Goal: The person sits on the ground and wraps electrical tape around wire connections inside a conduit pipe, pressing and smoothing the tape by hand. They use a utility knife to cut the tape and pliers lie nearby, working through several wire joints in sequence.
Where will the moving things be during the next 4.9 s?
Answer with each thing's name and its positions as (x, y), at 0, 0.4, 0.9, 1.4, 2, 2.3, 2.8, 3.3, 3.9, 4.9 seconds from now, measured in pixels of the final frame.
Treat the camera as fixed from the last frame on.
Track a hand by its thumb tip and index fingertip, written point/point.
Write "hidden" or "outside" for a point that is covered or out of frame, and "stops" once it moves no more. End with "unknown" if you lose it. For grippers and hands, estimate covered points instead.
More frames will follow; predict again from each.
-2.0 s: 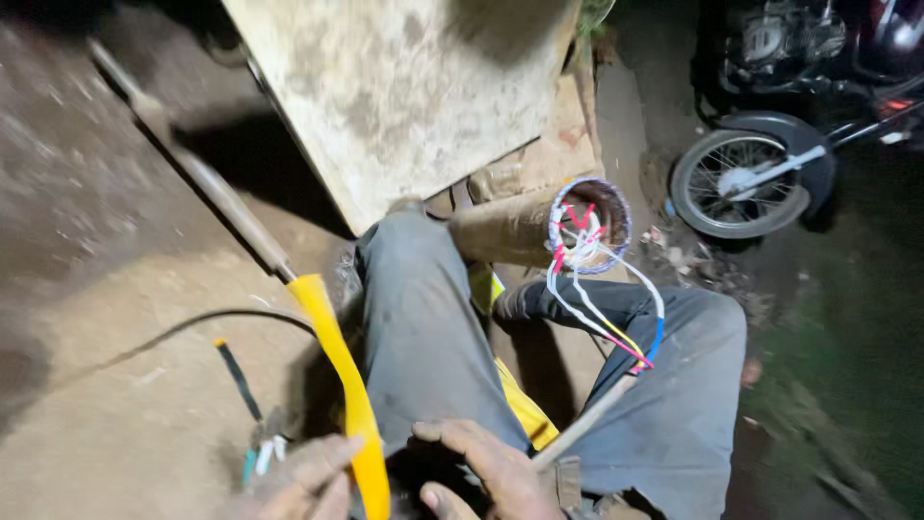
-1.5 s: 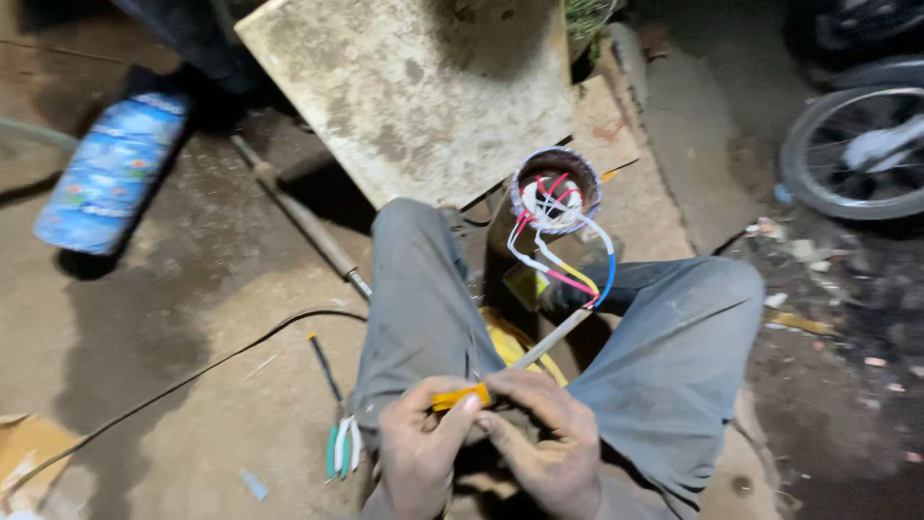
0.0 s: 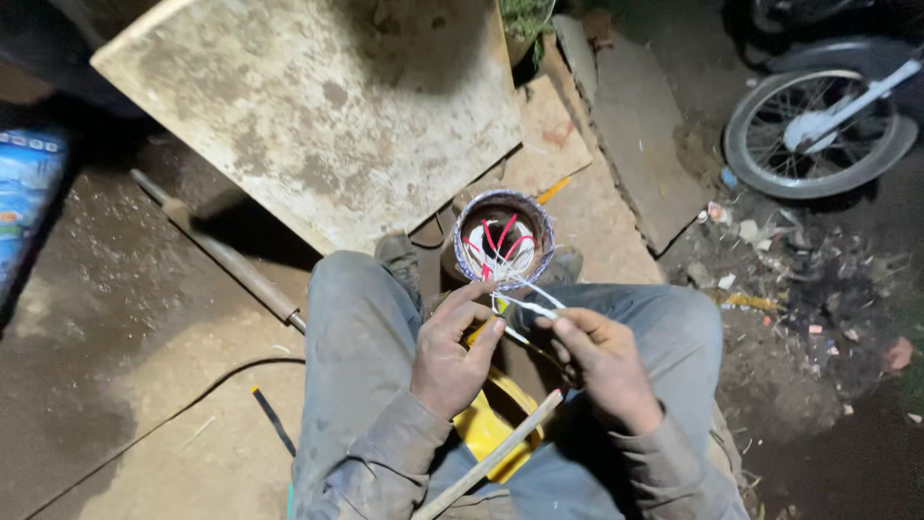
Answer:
yellow-backed strip of electrical tape: (475, 334) (460, 335) (444, 336) (452, 326) hidden hidden hidden (497, 398) (507, 394) (488, 414)
grey cable with spliced white and coloured wires: (540, 326) (532, 340) (512, 359) (505, 349) (500, 332) (503, 330) (502, 332) (519, 370) (516, 378) (503, 376)
left hand: (493, 323)/(487, 317) (491, 327)/(486, 317) (436, 316)/(448, 321) (445, 305)/(455, 312) (465, 323)/(464, 319) (475, 337)/(475, 321) (470, 335)/(476, 317) (498, 387)/(506, 388) (504, 382)/(515, 388) (488, 426)/(493, 431)
right hand: (558, 326)/(542, 327) (552, 339)/(536, 343) (508, 363)/(506, 349) (509, 352)/(506, 354) (519, 329)/(513, 329) (538, 328)/(524, 338) (529, 337)/(518, 339) (530, 386)/(524, 376) (527, 389)/(519, 374) (515, 375)/(515, 369)

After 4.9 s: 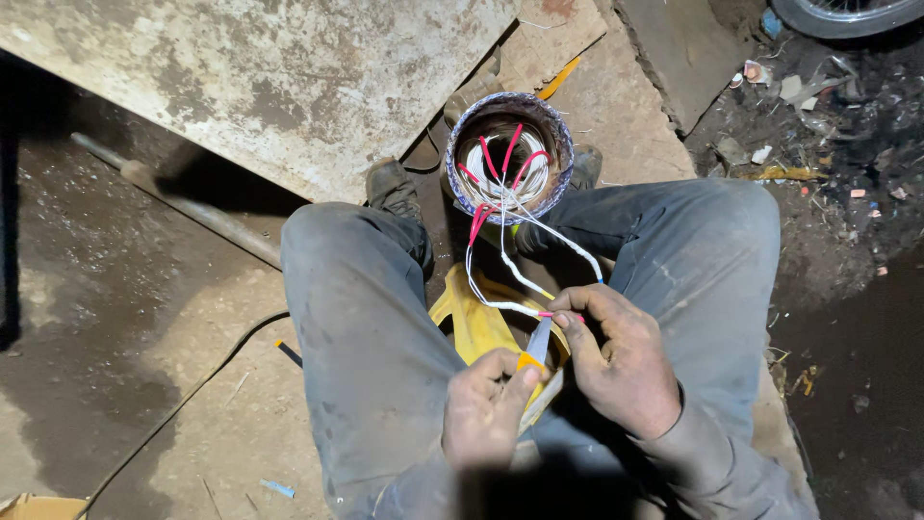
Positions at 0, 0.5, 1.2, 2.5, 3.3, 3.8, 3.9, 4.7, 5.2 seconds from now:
yellow-backed strip of electrical tape: (533, 357) (542, 340) (525, 328) (542, 331) (524, 266) (522, 328) (536, 331) (529, 333) (531, 284)
grey cable with spliced white and coloured wires: (546, 313) (554, 299) (549, 312) (548, 308) (544, 300) (542, 305) (540, 304) (547, 293) (541, 293)
left hand: (536, 370)/(541, 374) (538, 347)/(545, 348) (531, 333)/(537, 333) (528, 331)/(531, 323) (532, 197)/(511, 181) (489, 328)/(461, 297) (511, 336)/(473, 298) (518, 361)/(527, 360) (537, 255)/(527, 258)
right hand: (561, 313)/(560, 306) (572, 307)/(562, 303) (566, 316)/(555, 311) (554, 318)/(548, 306) (544, 321)/(537, 292) (554, 310)/(547, 322) (553, 308)/(549, 324) (560, 298)/(555, 301) (549, 306)/(558, 291)

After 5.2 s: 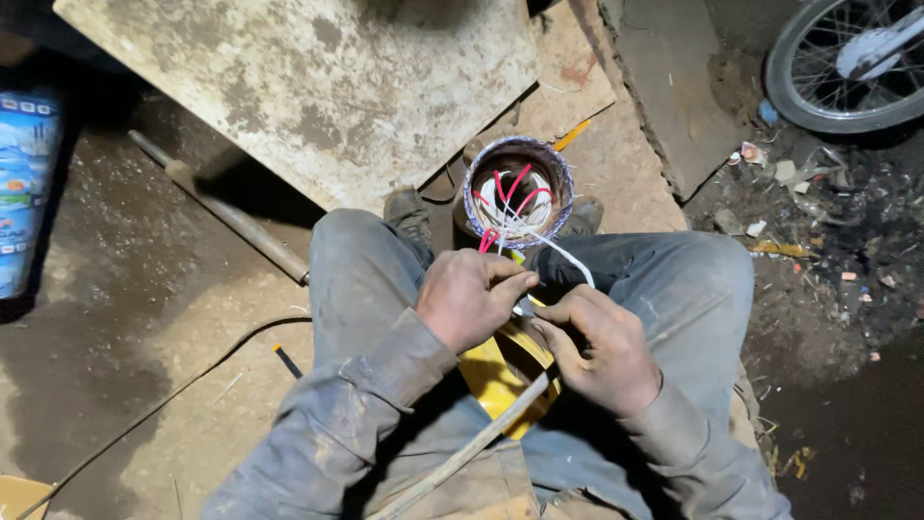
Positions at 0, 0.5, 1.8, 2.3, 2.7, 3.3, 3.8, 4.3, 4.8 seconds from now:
yellow-backed strip of electrical tape: (524, 305) (493, 257) (526, 330) (523, 334) (529, 294) (528, 250) (527, 286) (517, 327) (525, 292)
left hand: (532, 280)/(523, 282) (535, 263)/(509, 265) (534, 353)/(526, 346) (527, 349)/(529, 341) (539, 273)/(532, 273) (508, 199)/(520, 213) (519, 345)/(513, 288) (515, 348)/(501, 343) (523, 275)/(524, 271)
right hand: (537, 324)/(546, 312) (540, 344)/(526, 307) (556, 314)/(544, 314) (555, 327)/(552, 317) (545, 311)/(548, 294) (546, 316)/(541, 295) (539, 310)/(532, 317) (547, 309)/(535, 307) (543, 308)/(547, 298)

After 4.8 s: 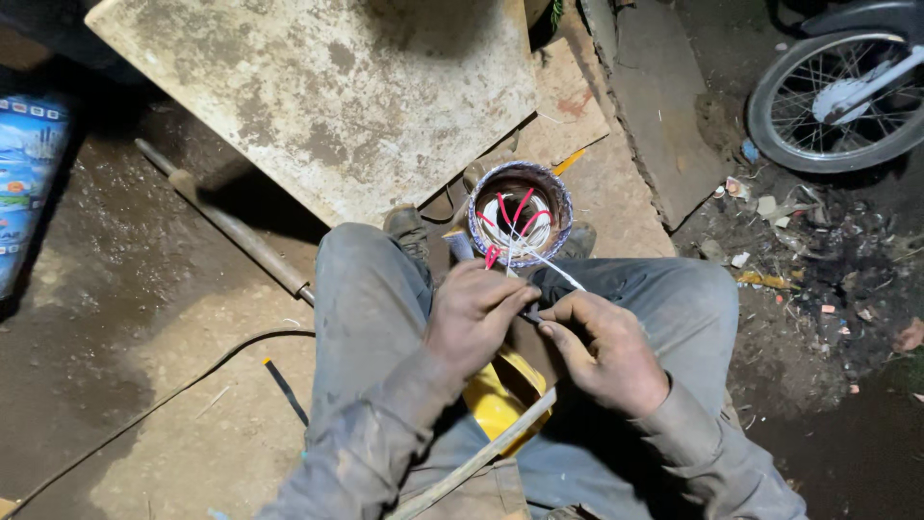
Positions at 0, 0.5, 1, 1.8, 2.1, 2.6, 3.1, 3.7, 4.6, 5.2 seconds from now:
yellow-backed strip of electrical tape: (528, 311) (493, 286) (519, 284) (513, 294) (498, 351) (523, 309) (492, 282) (517, 290) (510, 357) (503, 283)
grey cable with spliced white and coloured wires: (536, 316) (523, 308) (526, 308) (526, 316) (529, 318) (530, 312) (520, 306) (523, 312) (539, 310) (537, 297)
left hand: (528, 294)/(528, 290) (528, 277)/(518, 275) (489, 302)/(493, 295) (532, 341)/(521, 323) (516, 358)/(508, 366) (526, 295)/(523, 296) (522, 278)/(513, 274) (472, 287)/(486, 294) (523, 366)/(514, 363) (539, 270)/(534, 266)
right hand: (544, 327)/(548, 318) (539, 335)/(519, 299) (530, 316)/(527, 315) (535, 323)/(524, 327) (541, 324)/(534, 319) (543, 324)/(537, 310) (541, 331)/(519, 297) (525, 322)/(522, 321) (556, 314)/(545, 317) (546, 307)/(548, 282)

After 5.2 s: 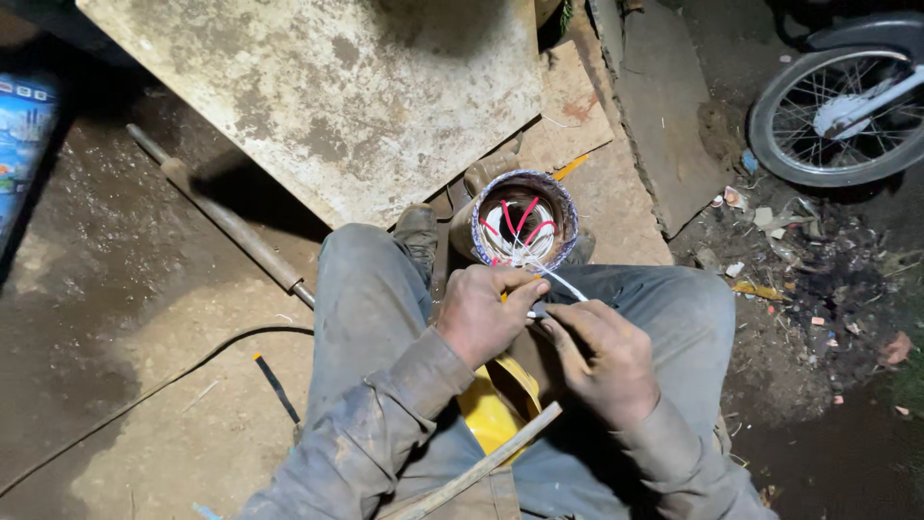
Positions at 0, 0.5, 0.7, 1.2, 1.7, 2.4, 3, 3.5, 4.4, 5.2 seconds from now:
yellow-backed strip of electrical tape: (505, 298) (514, 288) (537, 304) (528, 299) (508, 371) (530, 309) (549, 306) (520, 311) (537, 308) (520, 305)
grey cable with spliced white and coloured wires: (540, 315) (536, 322) (532, 332) (532, 330) (538, 328) (535, 315) (531, 335) (534, 339) (541, 318) (543, 334)
left hand: (543, 287)/(538, 282) (491, 216)/(517, 241) (471, 276)/(491, 285) (538, 357)/(529, 315) (516, 377)/(508, 377) (537, 284)/(538, 279) (464, 293)/(481, 287) (539, 361)/(528, 349) (548, 285)/(544, 284) (508, 339)/(509, 317)
right hand: (550, 325)/(553, 301) (553, 339)/(540, 311) (538, 339)/(539, 331) (542, 333)/(544, 355) (552, 330)/(541, 333) (556, 332)/(545, 301) (535, 347)/(532, 337) (548, 340)/(542, 355) (552, 326)/(554, 306) (557, 335)/(557, 334)

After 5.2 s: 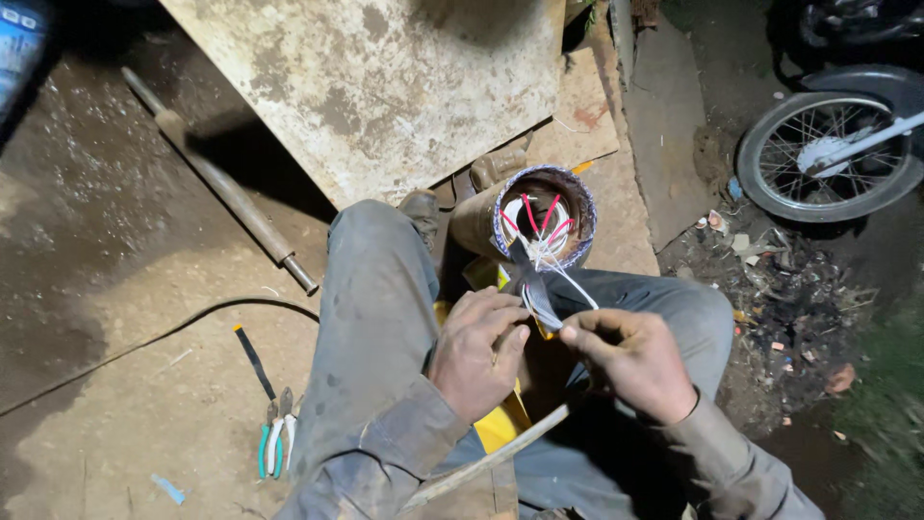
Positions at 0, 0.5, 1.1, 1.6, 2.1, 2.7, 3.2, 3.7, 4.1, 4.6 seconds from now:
yellow-backed strip of electrical tape: (537, 300) (550, 296) (542, 313) (546, 322) (559, 335) (524, 300) (526, 279) (523, 264) (535, 312) (530, 276)
grey cable with spliced white and coloured wires: (557, 332) (570, 310) (560, 310) (556, 315) (564, 319) (551, 316) (539, 306) (540, 306) (548, 317) (551, 312)
left hand: (525, 333)/(527, 312) (531, 324)/(538, 303) (529, 325)/(559, 275) (526, 315)/(543, 293) (545, 331)/(554, 316) (514, 292)/(521, 288) (523, 274)/(530, 281) (516, 234)/(522, 238) (515, 318)/(549, 270) (535, 317)/(556, 298)
right hand: (569, 334)/(567, 334) (581, 314)/(576, 312) (559, 312)/(556, 326) (567, 310)/(570, 328) (573, 314)/(567, 327) (555, 316)/(546, 301) (546, 306)/(538, 285) (555, 311)/(548, 276) (562, 317)/(551, 286) (560, 312)/(545, 286)

